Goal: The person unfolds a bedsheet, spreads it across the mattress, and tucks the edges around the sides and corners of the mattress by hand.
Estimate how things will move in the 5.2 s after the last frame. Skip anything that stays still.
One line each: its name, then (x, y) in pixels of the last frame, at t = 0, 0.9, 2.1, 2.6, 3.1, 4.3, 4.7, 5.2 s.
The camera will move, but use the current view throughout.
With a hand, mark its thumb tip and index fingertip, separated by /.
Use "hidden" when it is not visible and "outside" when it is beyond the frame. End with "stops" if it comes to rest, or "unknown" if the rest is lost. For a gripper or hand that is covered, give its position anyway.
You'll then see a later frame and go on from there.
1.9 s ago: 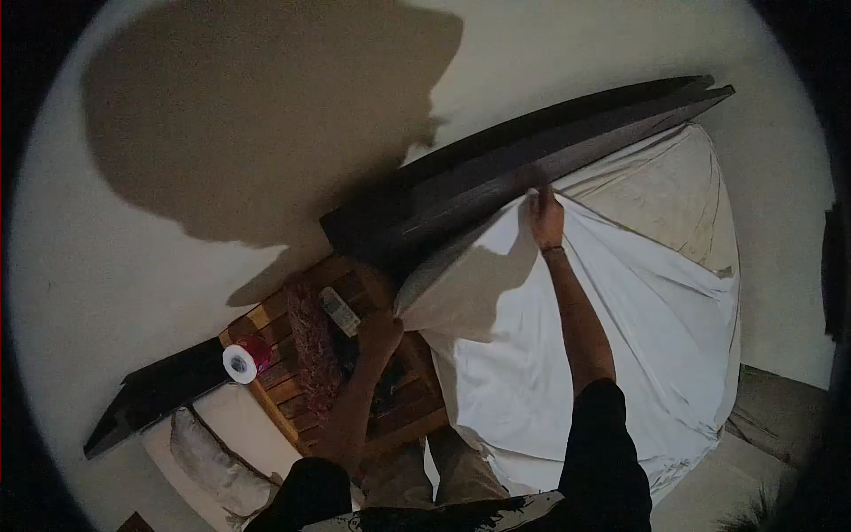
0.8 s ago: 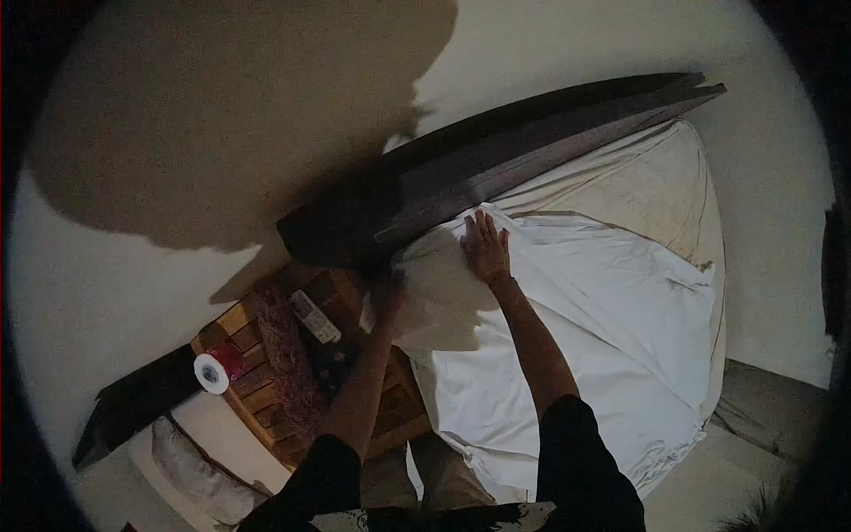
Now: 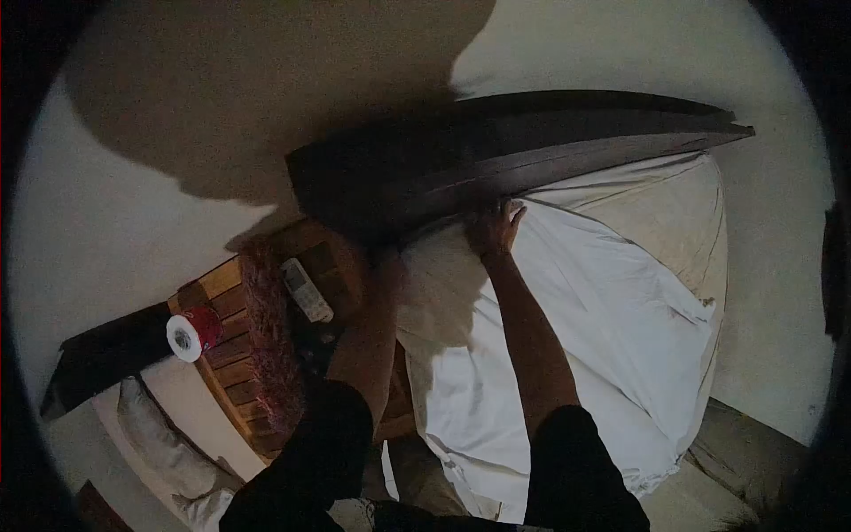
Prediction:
white bedsheet: (565, 339) (576, 340) (573, 365) (569, 372) (565, 400) (555, 425) (535, 421) (533, 410)
left hand: (397, 240)/(382, 232) (393, 246)/(379, 240) (400, 238)/(394, 235) (415, 258)/(402, 251) (411, 265)/(407, 259) (425, 418)/(429, 416) (428, 419)/(426, 419) (424, 387)/(414, 380)
right hand: (471, 215)/(483, 198) (498, 262)/(510, 235) (419, 387)/(423, 379) (455, 447)/(461, 438) (459, 461)/(449, 462) (483, 505)/(484, 497) (492, 508)/(491, 501) (485, 502)/(484, 494)

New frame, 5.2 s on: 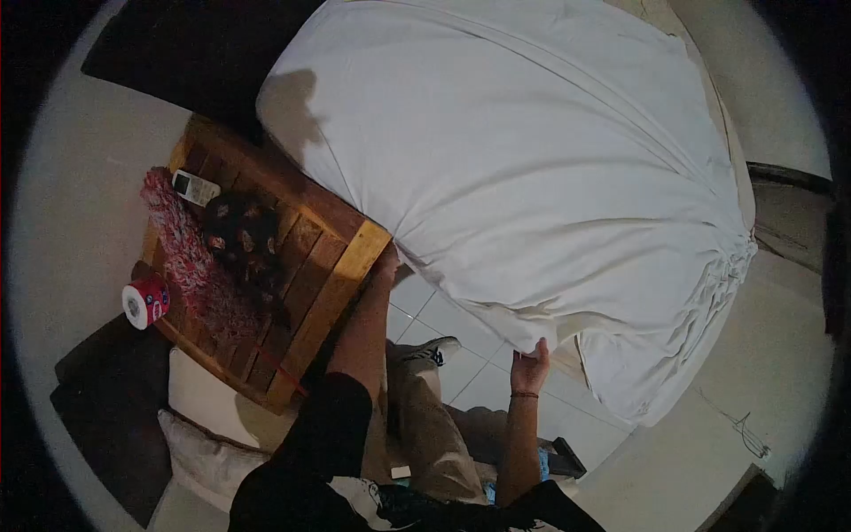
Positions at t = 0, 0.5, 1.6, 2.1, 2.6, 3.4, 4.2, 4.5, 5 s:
white bedsheet: (525, 180) (515, 137) (488, 120) (505, 112) (597, 203) (641, 284) (664, 300) (674, 299) (671, 305)
left hand: (400, 238)/(392, 240) (279, 179)/(279, 177) (261, 120)/(256, 118) (245, 86)/(241, 84) (481, 245)/(492, 213) (577, 370)/(595, 357) (603, 408)/(606, 402) (630, 374)/(644, 365) (627, 373)/(641, 365)
right hand: (545, 341)/(541, 331) (448, 325)/(441, 320) (381, 240)/(380, 234) (464, 295)/(461, 290) (548, 347)/(537, 356) (614, 405)/(613, 397) (617, 412)/(606, 406) (620, 415)/(620, 417) (613, 442)/(610, 443)

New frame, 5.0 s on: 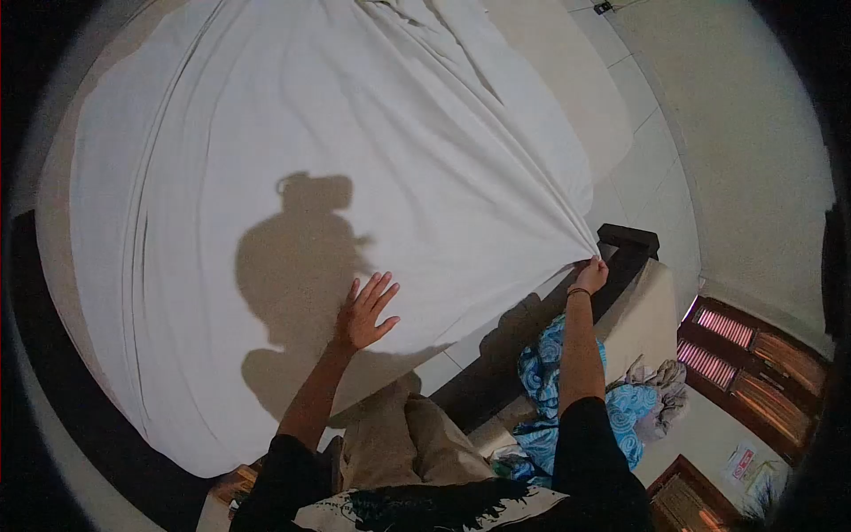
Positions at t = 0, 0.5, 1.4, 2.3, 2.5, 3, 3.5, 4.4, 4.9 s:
white bedsheet: (312, 199) (354, 165) (473, 127) (380, 119) (357, 133) (405, 136) (474, 146) (530, 159) (542, 138)
left hand: (396, 321)/(396, 287) (450, 332)/(470, 314) (582, 229)/(586, 207) (587, 200)/(577, 173) (584, 196)/(569, 172) (593, 185)/(573, 176) (606, 206)/(602, 208) (647, 219)/(632, 212) (648, 184)/(642, 181)
right hand: (596, 256)/(596, 259) (576, 239)/(580, 238) (658, 167)/(652, 168) (601, 169)/(593, 162) (611, 168)/(604, 168) (595, 137)/(593, 132) (616, 138)/(608, 141) (661, 131)/(650, 131) (660, 159)/(651, 157)

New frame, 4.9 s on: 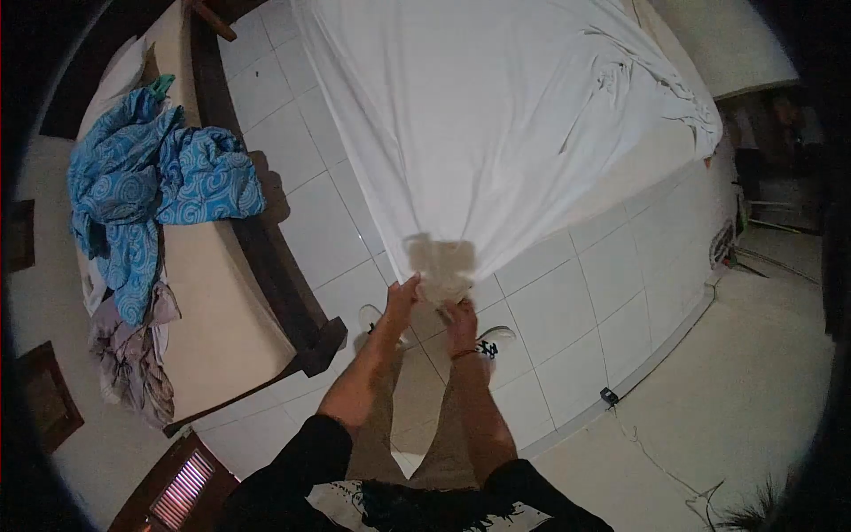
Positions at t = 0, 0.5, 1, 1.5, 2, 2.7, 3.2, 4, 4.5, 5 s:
white bedsheet: (479, 86) (506, 102) (533, 127) (530, 132) (515, 107) (505, 87) (518, 94) (582, 114) (558, 106) (573, 79)
left hand: (419, 275)/(421, 278) (453, 312)/(458, 302) (512, 338)/(501, 328) (461, 333)/(465, 339) (428, 326)/(425, 338) (422, 334)/(416, 339) (446, 281)/(444, 293) (598, 215)/(590, 228) (573, 232)/(571, 243) (628, 211)/(625, 218)
right hand: (455, 300)/(456, 294) (516, 259)/(506, 250) (614, 232)/(593, 219) (583, 311)/(569, 306) (572, 265)/(565, 268) (573, 242)/(573, 257) (597, 238)/(593, 241) (645, 251)/(634, 256) (657, 213)/(654, 214) (686, 185)/(680, 188)

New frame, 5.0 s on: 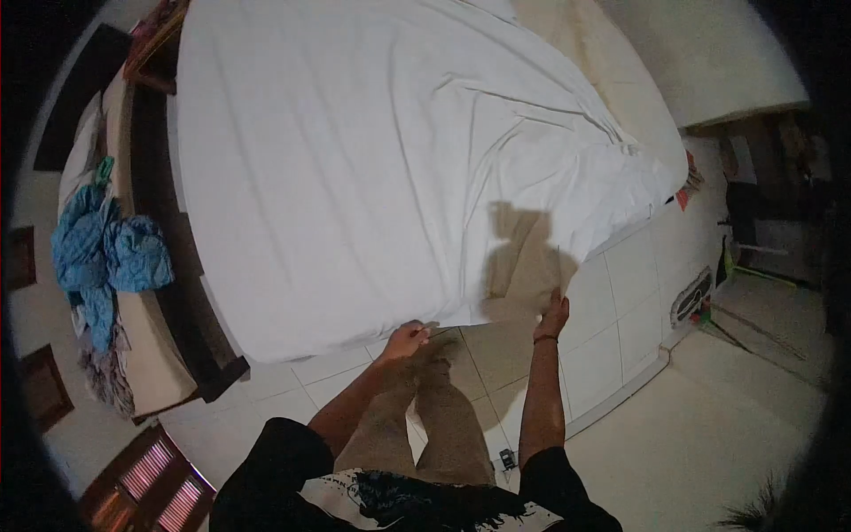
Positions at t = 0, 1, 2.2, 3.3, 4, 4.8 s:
white bedsheet: (379, 160) (484, 176) (515, 146) (511, 133) (598, 126) (637, 110)
left hand: (427, 330)/(427, 335) (568, 292)/(561, 291) (638, 255)/(625, 251) (613, 249)/(600, 253) (679, 225)/(669, 226) (697, 188)/(687, 187)
right hand: (557, 289)/(554, 287) (598, 302)/(592, 300) (653, 240)/(648, 242) (654, 204)/(651, 213) (731, 135)/(724, 138) (725, 191)/(719, 181)

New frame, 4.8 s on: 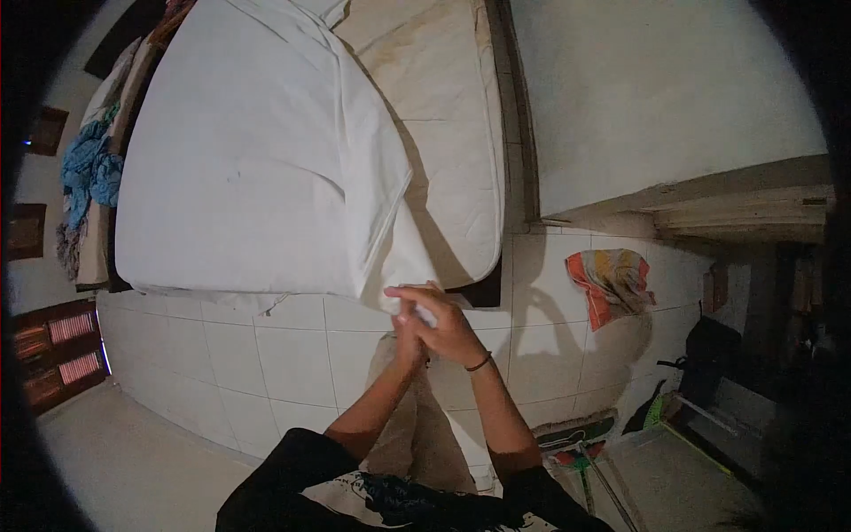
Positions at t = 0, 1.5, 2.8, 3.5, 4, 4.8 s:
white bedsheet: (259, 160) (292, 109) (296, 163) (302, 152) (269, 104) (251, 61)
left hand: (409, 292)/(415, 285) (538, 182)/(529, 175) (554, 255)/(542, 258) (518, 182)/(515, 194) (458, 158)/(468, 171) (505, 115)/(481, 122)
right hand: (406, 314)/(399, 291) (529, 171)/(519, 188) (515, 66)/(508, 71) (517, 86)/(507, 85) (481, 127)/(478, 151) (430, 5)/(418, 13)

